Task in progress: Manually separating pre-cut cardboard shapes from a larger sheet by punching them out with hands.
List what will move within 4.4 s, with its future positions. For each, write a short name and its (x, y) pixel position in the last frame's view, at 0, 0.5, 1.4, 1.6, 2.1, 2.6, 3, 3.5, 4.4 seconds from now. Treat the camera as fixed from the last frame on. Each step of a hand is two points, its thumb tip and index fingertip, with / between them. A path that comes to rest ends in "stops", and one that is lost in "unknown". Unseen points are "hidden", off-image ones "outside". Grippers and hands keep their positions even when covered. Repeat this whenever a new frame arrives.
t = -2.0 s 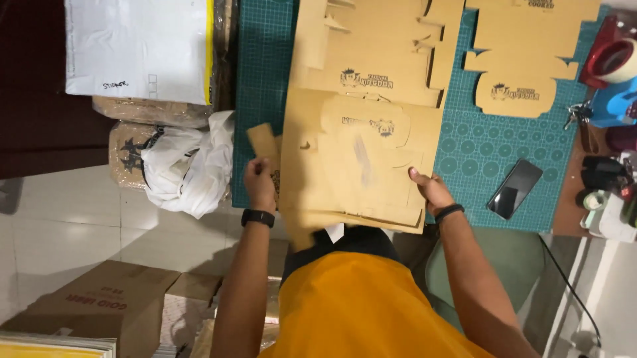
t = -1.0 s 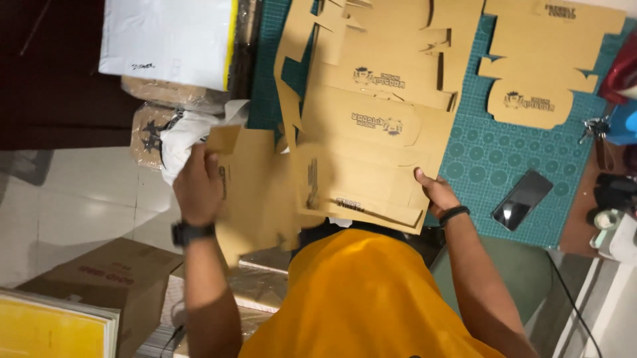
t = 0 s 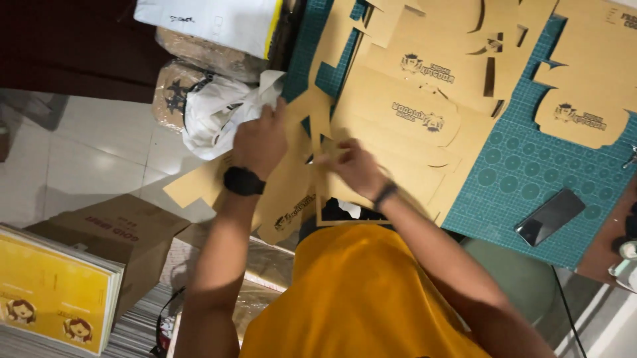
die-cut cardboard box blank: (269, 189) (277, 182) (442, 117) (506, 140) (529, 162) (619, 72) (599, 74) stops
cardboard offcut frame: (318, 104) (320, 105) (452, 27) (452, 27) (452, 27) (452, 27) (384, 50) (351, 65) (331, 91)
left hand: (276, 128)/(280, 102) (268, 141)/(278, 120) (346, 101)/(322, 92) (449, 100)/(432, 95) (582, 88)/(562, 71) (357, 111)/(355, 86) (303, 110)/(289, 91) (314, 97)/(293, 84) (306, 120)/(292, 128)
right hand: (326, 163)/(338, 149) (335, 162)/(333, 157) (488, 203)/(481, 172) (537, 201)/(522, 186) (521, 196)/(523, 183) (580, 133)/(581, 131) (571, 135)/(568, 136) (528, 137)/(530, 147) (389, 133)/(404, 102)

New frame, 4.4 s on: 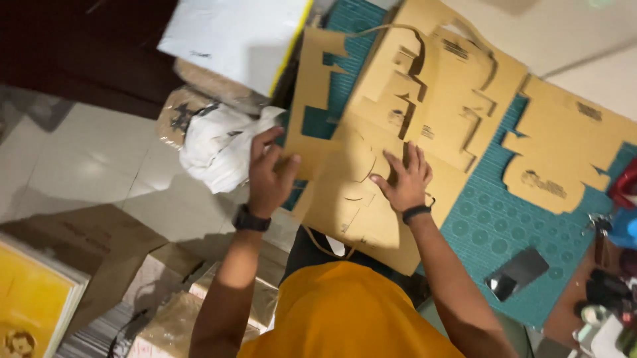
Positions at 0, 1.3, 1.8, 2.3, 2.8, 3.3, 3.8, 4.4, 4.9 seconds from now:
cardboard offcut frame: (309, 139) (343, 288) (377, 276) (433, 328) outside outside outside outside outside
left hand: (297, 155)/(283, 160) (329, 284)/(325, 266) (339, 246)/(332, 245) (364, 339)/(401, 318) outside outside/(491, 349) (411, 282)/(409, 261) (306, 194)/(313, 192) (327, 184)/(319, 163)
right hand: (372, 176)/(388, 151) (369, 290)/(366, 272) (367, 270)/(367, 242) (441, 306)/(452, 293) (461, 342)/(459, 342) (473, 356)/(474, 350) outside outside (408, 269)/(425, 264)

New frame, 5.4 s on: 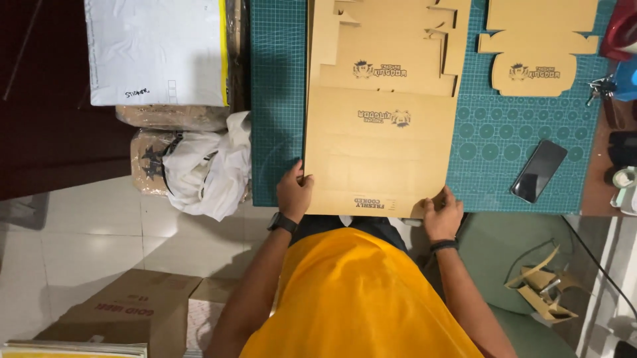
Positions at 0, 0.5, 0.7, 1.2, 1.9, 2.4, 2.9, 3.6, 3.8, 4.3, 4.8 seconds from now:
left hand: (313, 178)/(304, 165) (313, 195)/(302, 182) (309, 193)/(300, 185) (316, 176)/(303, 167) (325, 118)/(315, 131) (333, 121)/(323, 129) (327, 108)/(315, 118) (309, 120)/(297, 103) (308, 175)/(298, 166) (321, 174)/(312, 182) (329, 176)/(322, 185)
right hand: (428, 201)/(445, 186) (427, 212)/(442, 204) (424, 217)/(439, 207) (433, 211)/(441, 208) (344, 114)/(350, 136) (342, 117)/(347, 130) (344, 113)/(347, 128) (414, 144)/(409, 155) (399, 173)/(395, 180) (326, 176)/(334, 189) (335, 185)/(332, 190)

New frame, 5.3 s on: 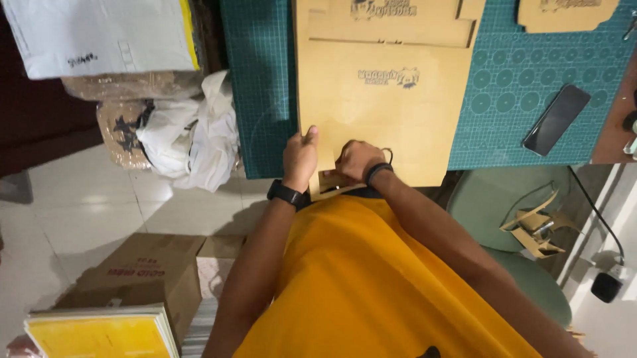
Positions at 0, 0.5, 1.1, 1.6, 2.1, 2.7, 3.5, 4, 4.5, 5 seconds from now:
large pre-cut cardboard sheet: (386, 48) (386, 47) (391, 43) (395, 43) (397, 42) (385, 55) (365, 54) (369, 57) (366, 55) (364, 62)
left hand: (313, 129)/(314, 140) (323, 184)/(308, 175) (318, 182)/(302, 164) (315, 180)/(313, 173) (319, 194)/(336, 192) (318, 189)/(328, 192) (410, 191)/(443, 142) (408, 187)/(433, 136) (410, 186)/(426, 119) (413, 182)/(419, 112)
right hand: (328, 172)/(339, 168) (331, 174)/(344, 170) (360, 171)/(366, 170) (371, 186)/(388, 191) (366, 183)/(385, 185) (455, 156)/(450, 167) (429, 187)/(407, 203) (429, 188)/(414, 207) (424, 163)/(428, 168) (431, 156)/(429, 161)

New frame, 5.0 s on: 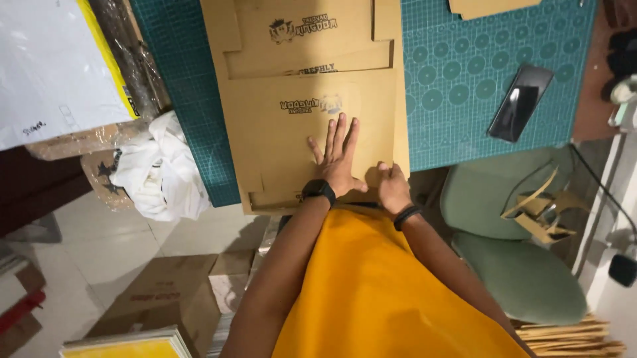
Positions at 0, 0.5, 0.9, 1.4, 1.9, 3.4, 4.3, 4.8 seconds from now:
left hand: (367, 191)/(357, 120) (366, 190)/(361, 120) (374, 159)/(356, 119) (365, 165)/(357, 118) (360, 174)/(356, 116) (360, 105)/(301, 72) (383, 128)/(326, 82) (380, 128)/(325, 83)
right hand: (383, 160)/(389, 164) (397, 157)/(390, 164) (366, 146)/(370, 152) (385, 118)/(366, 135) (390, 124)/(373, 141) (394, 119)/(392, 126) (389, 131)/(397, 121) (390, 131)/(397, 123)

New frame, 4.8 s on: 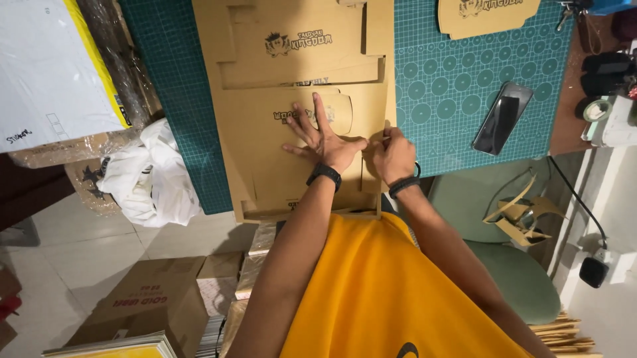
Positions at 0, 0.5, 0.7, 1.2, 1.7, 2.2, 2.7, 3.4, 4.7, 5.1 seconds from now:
right hand: (376, 142)/(383, 134) (375, 148)/(384, 135) (373, 142)/(380, 137) (365, 150)/(367, 147) (372, 148)/(384, 136) (367, 146)/(378, 140) (370, 143)/(377, 138) (360, 151)/(365, 153) (359, 142)/(357, 151) (362, 128)/(375, 140)

